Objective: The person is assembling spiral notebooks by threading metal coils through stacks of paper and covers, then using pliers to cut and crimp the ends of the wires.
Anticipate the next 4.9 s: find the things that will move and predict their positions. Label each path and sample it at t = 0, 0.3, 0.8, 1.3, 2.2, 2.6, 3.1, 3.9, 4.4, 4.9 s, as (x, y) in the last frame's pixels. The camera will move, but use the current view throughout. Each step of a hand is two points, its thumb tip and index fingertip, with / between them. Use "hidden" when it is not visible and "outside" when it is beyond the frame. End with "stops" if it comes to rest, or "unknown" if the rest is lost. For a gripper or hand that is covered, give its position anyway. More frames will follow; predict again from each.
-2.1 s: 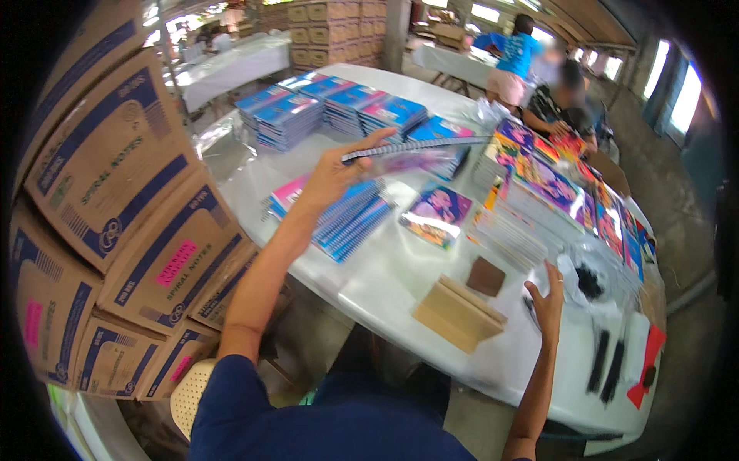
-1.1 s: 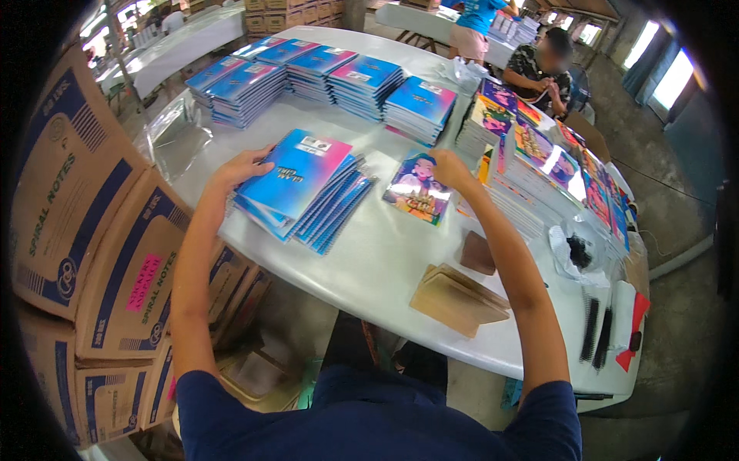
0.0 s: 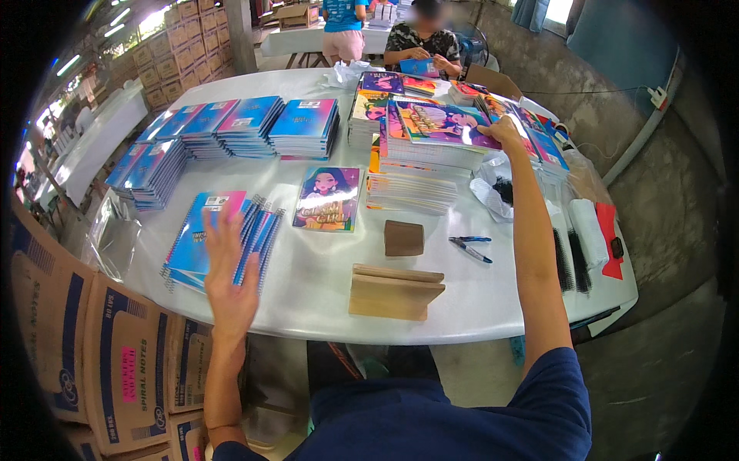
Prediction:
Glam Girl notebook with blue and pink back: (448, 124) (450, 117) (430, 265) (402, 271) (404, 278) (402, 278) (398, 275) stops
black metal spiral coil: hidden hidden hidden hidden hidden (490, 263) (474, 273) (477, 301) (482, 290) (481, 289)
brown square pad: (404, 239) (404, 239) (404, 239) (404, 239) (404, 239) (404, 239) (404, 239) (399, 239) (476, 247) (433, 256)
left hand: (248, 254)/(233, 209) (354, 185)/(327, 148) (390, 269)/(396, 259) (368, 290)/(331, 247) (345, 275)/(318, 232) (451, 286)/(461, 242) (452, 281)/(459, 249) (465, 304)/(471, 267) (456, 286)/(467, 232) (459, 298)/(468, 259)
right hand: (477, 124)/(491, 134) (502, 123)/(511, 127) (455, 284)/(456, 278) (490, 255)/(490, 236) (550, 227)/(551, 215) (486, 268)/(483, 256) (479, 280)/(475, 269) (406, 255)/(397, 234) (487, 260)/(463, 240) (445, 280)/(430, 260)

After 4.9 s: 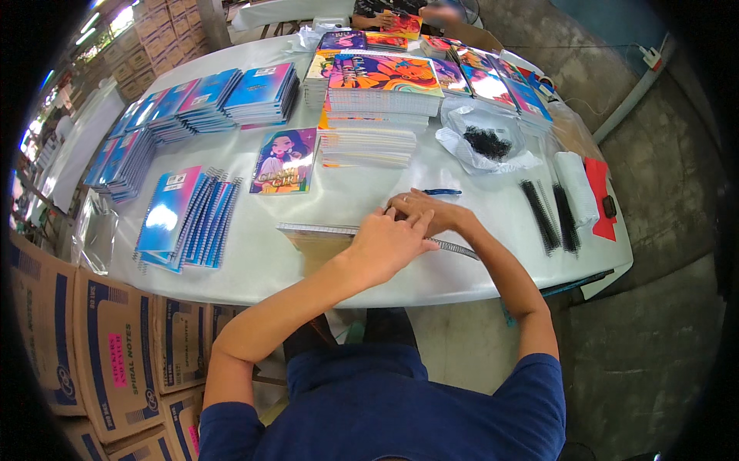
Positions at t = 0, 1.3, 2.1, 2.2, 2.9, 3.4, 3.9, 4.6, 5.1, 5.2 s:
black metal spiral coil: (448, 245) (435, 230) (406, 227) (402, 224) (378, 219) (382, 219) (387, 220) (383, 226) (364, 225) (361, 222)
brown square pad: (395, 211) (381, 215) (369, 207) (358, 209) (349, 200) (349, 202) (366, 206) (354, 200) (327, 207) (324, 203)
left hand: (417, 255)/(426, 212) (378, 242)/(375, 171) (350, 237)/(339, 166) (344, 237)/(333, 165) (321, 225)/(265, 174) (322, 221)/(301, 183) (321, 220)/(306, 185) (320, 229)/(280, 188) (312, 228)/(272, 188) (311, 227)/(273, 189)
right hand: (410, 237)/(394, 215) (392, 221)/(387, 213) (391, 190)/(366, 195) (369, 208)/(357, 205) (351, 199)/(340, 198) (368, 236)/(341, 185) (383, 245)/(361, 197) (375, 194)/(358, 200) (345, 201)/(336, 202) (332, 209)/(331, 203)

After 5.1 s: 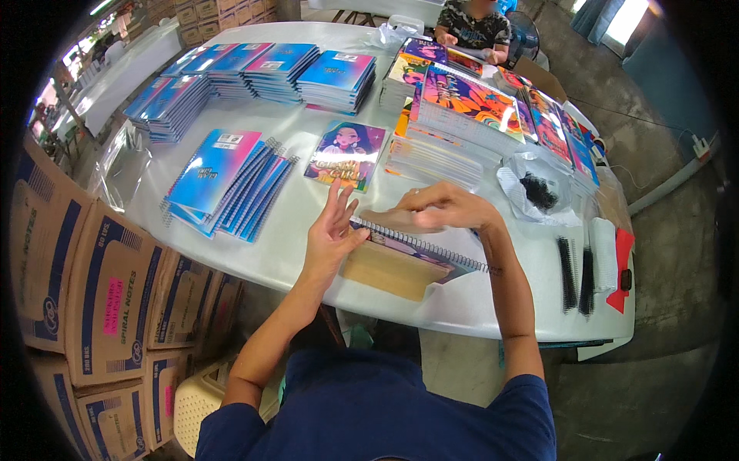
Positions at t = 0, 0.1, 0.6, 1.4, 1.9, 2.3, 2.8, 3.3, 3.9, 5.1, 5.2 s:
Glam Girl notebook with blue and pink back: (411, 248) (414, 248) (413, 235) (394, 233) (391, 226) (261, 143) (214, 170) (232, 175) (243, 184) (241, 177) (238, 177)
black metal spiral coil: (425, 244) (421, 240) (422, 224) (424, 250) (422, 247) (253, 127) (236, 181) (264, 187) (281, 192) (281, 188) (276, 186)
brown square pad: (395, 218) (391, 212) (519, 219) (531, 243) stops
blue-handled pliers: (482, 236) (482, 236) (482, 236) (431, 300) (416, 305) (311, 248) (368, 207) stops
folded cardboard stand: (393, 273) (393, 273) (393, 273) (393, 273) (393, 273) (404, 256) (420, 227) stops
left hand: (369, 232)/(335, 180) (370, 231)/(335, 181) (380, 192)/(391, 179) (398, 267)/(423, 233) (397, 262)/(415, 229) (244, 159)/(235, 107) (205, 181)/(206, 146) (219, 136)/(235, 162) (140, 186)/(130, 172) (220, 139)/(237, 160) (218, 138)/(235, 159)
right hand: (415, 217)/(400, 213) (398, 221)/(392, 212) (515, 229)/(519, 220) (420, 310)/(431, 283) (417, 307)/(403, 307) (319, 258)/(322, 236) (342, 182)/(355, 161) (285, 166)/(287, 181) (302, 131)/(331, 115) (274, 158)/(292, 166) (269, 158)/(292, 165)

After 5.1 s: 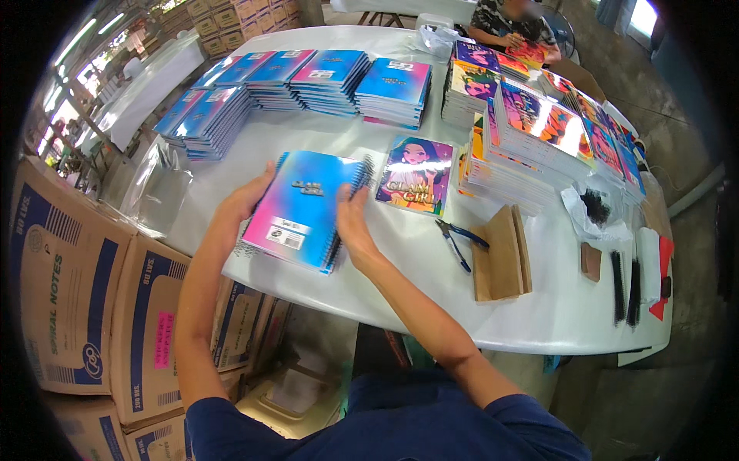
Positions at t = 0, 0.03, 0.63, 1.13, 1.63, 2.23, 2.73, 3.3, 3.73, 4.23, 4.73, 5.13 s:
Glam Girl notebook with blue and pink back: (303, 205) (299, 205) (280, 200) (310, 261) (313, 268) (280, 243) (287, 225) stops
stack of blue spiral notebooks: (306, 214) (303, 214) (291, 209) (313, 266) (317, 272) (297, 264) (313, 264) stops
black metal spiral coil: (348, 214) (343, 213) (320, 202) (337, 292) (341, 297) (297, 264) hidden hidden hidden hidden hidden hidden
blue-handled pliers: (457, 240) (457, 240) (457, 240) (457, 240) (457, 240) (457, 240) (440, 247) (431, 270) (378, 291) (373, 278) (368, 282) (371, 273)
left hand: (272, 161)/(290, 182) (269, 160)/(288, 181) (250, 173)/(265, 193) (301, 203)/(294, 227) (288, 182)/(295, 220) (290, 173)/(287, 162) (345, 257)/(363, 213) (353, 247)/(369, 213) (358, 234)/(399, 220) stops
right hand: (343, 185)/(355, 188) (337, 185)/(355, 187) (324, 186)/(340, 189) (332, 302)/(355, 277) (305, 335)/(303, 304) (318, 298)/(311, 277) (431, 255)/(435, 237) (426, 256)/(407, 255) (376, 250)/(340, 285) (373, 238)/(337, 275) (372, 243)/(333, 280) (372, 243)/(339, 281)

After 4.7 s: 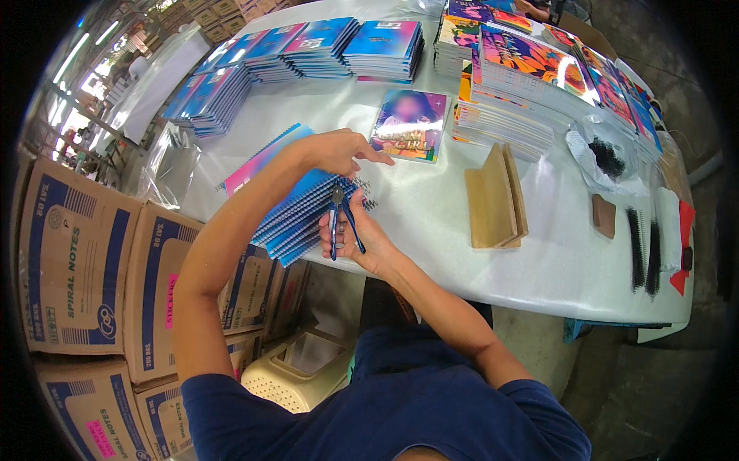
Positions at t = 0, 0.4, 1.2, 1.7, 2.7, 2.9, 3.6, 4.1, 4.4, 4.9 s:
blue-handled pliers: (339, 214) (343, 206) (340, 226) (348, 213) (355, 214) (361, 227) (364, 235) (362, 230) (363, 248) (362, 240)
left hand: (349, 177)/(392, 164) (348, 178)/(392, 168) (350, 181)/(393, 168) (354, 185)/(396, 173) (358, 193)/(376, 186) (357, 191)/(377, 187) (362, 197)/(384, 189) stops
right hand: (361, 187)/(324, 225) (362, 187)/(330, 226) (361, 194)/(328, 233) (371, 195)/(341, 231) (372, 194)/(344, 229) (376, 200)/(344, 237) (378, 206)/(347, 242) (376, 201)/(346, 236) (377, 214)/(348, 251) (377, 208)/(347, 243)

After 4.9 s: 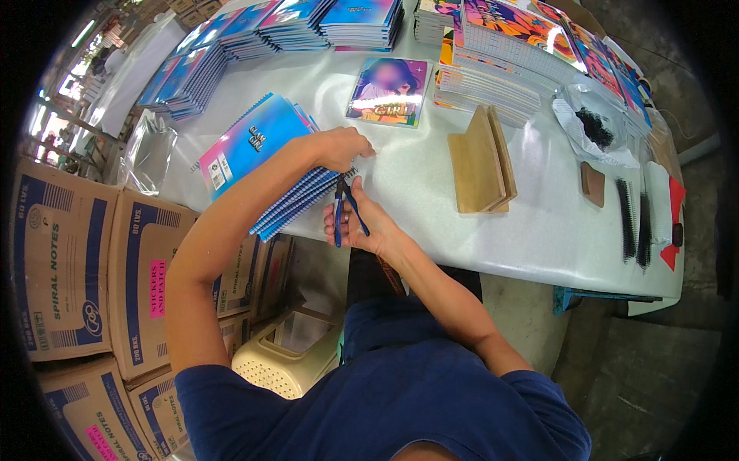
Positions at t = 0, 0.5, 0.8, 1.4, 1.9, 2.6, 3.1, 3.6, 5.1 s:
Glam Girl notebook with blue and pink back: (251, 144) (251, 144) (251, 144) (251, 144) (251, 144) (251, 144) (252, 149) (231, 170) (258, 130)
stack of blue spiral notebooks: (277, 179) (277, 179) (277, 179) (277, 179) (277, 179) (277, 179) (275, 168) (256, 187) (276, 160)
blue-handled pliers: (344, 205) (350, 205) (349, 205) (348, 206) (353, 202) (429, 180) (429, 180) (429, 180) (279, 118)
left hand: (342, 164)/(370, 151) (345, 168)/(368, 156) (346, 166)/(365, 159) (346, 165)/(362, 162) (349, 170)/(387, 158) (324, 166)/(334, 111) (246, 220)/(201, 207) (276, 230)/(243, 230) (293, 146)/(283, 128)
right hand: (359, 175)/(329, 212) (364, 176)/(333, 211) (365, 174)/(334, 210) (363, 178)/(331, 212) (364, 179)/(345, 211) (346, 193)/(350, 165) (460, 129)/(459, 123) (601, 101)/(603, 100) (322, 117)/(298, 129)

